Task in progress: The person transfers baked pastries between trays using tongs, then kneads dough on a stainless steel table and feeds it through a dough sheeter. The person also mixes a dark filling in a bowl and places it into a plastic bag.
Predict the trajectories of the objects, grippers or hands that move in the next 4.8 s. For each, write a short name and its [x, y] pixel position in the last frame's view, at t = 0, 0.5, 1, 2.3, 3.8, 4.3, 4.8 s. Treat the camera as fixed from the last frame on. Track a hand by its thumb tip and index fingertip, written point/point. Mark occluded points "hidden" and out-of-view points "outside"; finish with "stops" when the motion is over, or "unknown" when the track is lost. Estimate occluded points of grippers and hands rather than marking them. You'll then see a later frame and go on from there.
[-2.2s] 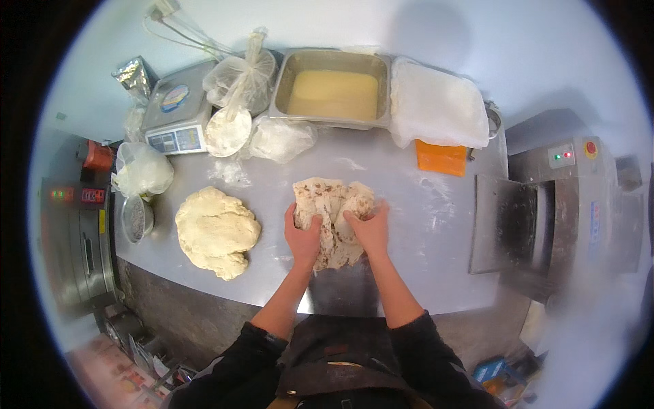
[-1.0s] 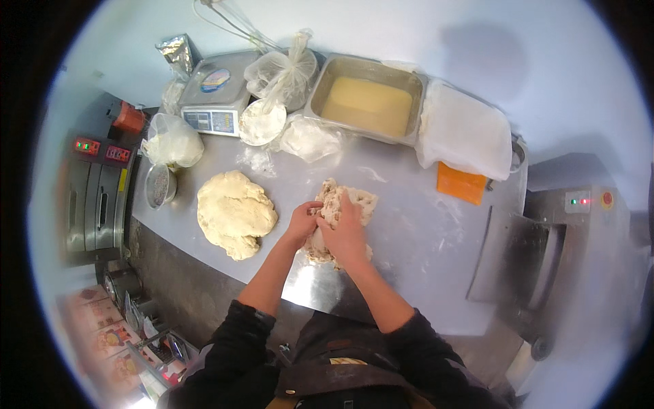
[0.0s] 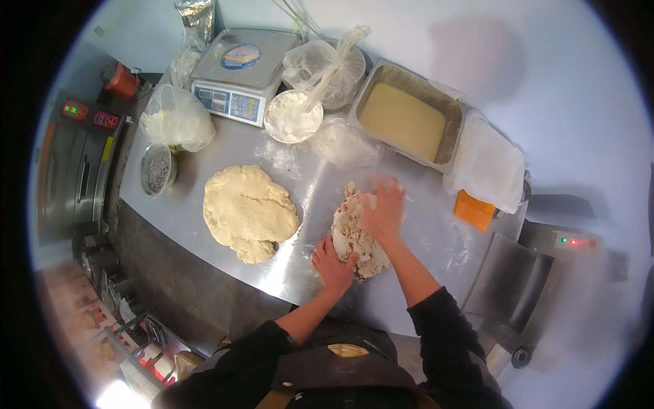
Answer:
speckled dough with brown bits: [358, 233] [366, 229] [356, 234] [355, 233] [359, 226] [363, 230] [398, 259]
left hand: [354, 256]/[325, 236] [345, 258]/[327, 237] [358, 194]/[351, 175] [354, 234]/[340, 204] [370, 245]/[333, 221] [367, 263]/[329, 244] [369, 268]/[339, 255]
right hand: [354, 200]/[368, 180] [327, 217]/[344, 191] [363, 228]/[382, 208] [363, 246]/[381, 234] [359, 206]/[366, 189] [366, 226]/[365, 212] [423, 269]/[427, 255]

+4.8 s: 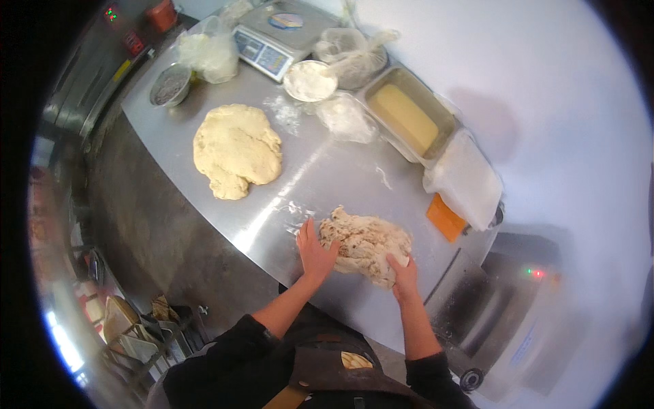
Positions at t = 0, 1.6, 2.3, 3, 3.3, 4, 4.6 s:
speckled dough with brown bits: [365, 243] [546, 357] [535, 343] [486, 312] [489, 317] [460, 294] [468, 291]
left hand: [336, 241]/[310, 219] [560, 334]/[557, 336] [482, 297]/[481, 303] [462, 281]/[461, 275] [457, 273]/[456, 266] [419, 247]/[416, 240] [403, 232]/[401, 229]
right hand: [389, 254]/[394, 246] [558, 358]/[557, 358] [526, 387]/[528, 386] [424, 378]/[420, 376] [418, 328]/[414, 325] [455, 320]/[457, 326] [455, 304]/[454, 301]

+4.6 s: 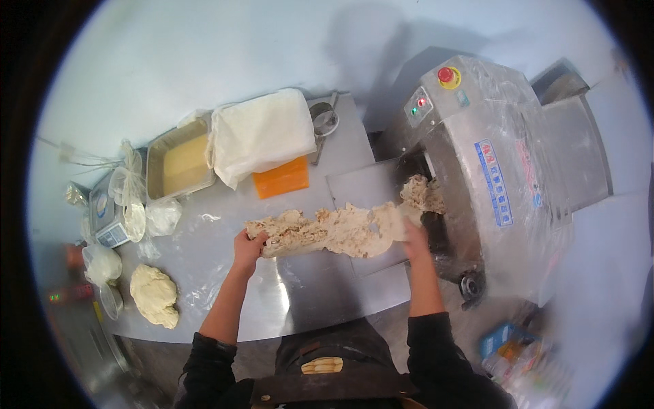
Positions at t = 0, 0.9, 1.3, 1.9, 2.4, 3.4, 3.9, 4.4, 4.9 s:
speckled dough with brown bits: [339, 231] [245, 276] [236, 274] [180, 286] [201, 279] [196, 272] [211, 284] [208, 282] [195, 296]
left hand: [265, 234]/[264, 231] [188, 265]/[185, 257] [188, 266]/[185, 256] [190, 276]/[187, 267] [233, 289]/[224, 271] [225, 248]/[217, 248] [231, 269]/[222, 273] [242, 283]/[217, 279] [232, 294]/[214, 288]
right hand: [404, 217]/[406, 212] [388, 219]/[415, 227] [396, 201]/[404, 200] [256, 280]/[269, 259] [263, 261]/[271, 259] [238, 270]/[240, 247] [264, 277]/[278, 262] [258, 292]/[274, 276] [238, 278]/[244, 254]

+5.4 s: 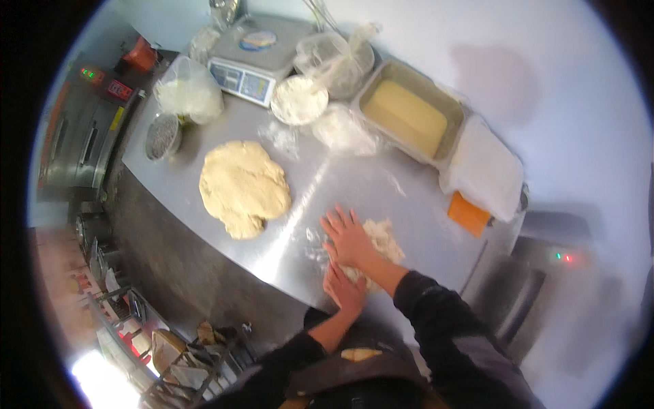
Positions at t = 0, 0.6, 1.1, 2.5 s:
speckled dough with brown bits: [364, 252] [361, 256] [359, 254] [600, 347]
left hand: [359, 274]/[331, 259] [362, 257]/[341, 235] [352, 248]/[333, 230] [614, 336]/[615, 328]
right hand: [326, 243]/[324, 218] [370, 244]/[379, 220] [369, 245]/[384, 226] [602, 359]/[603, 356]

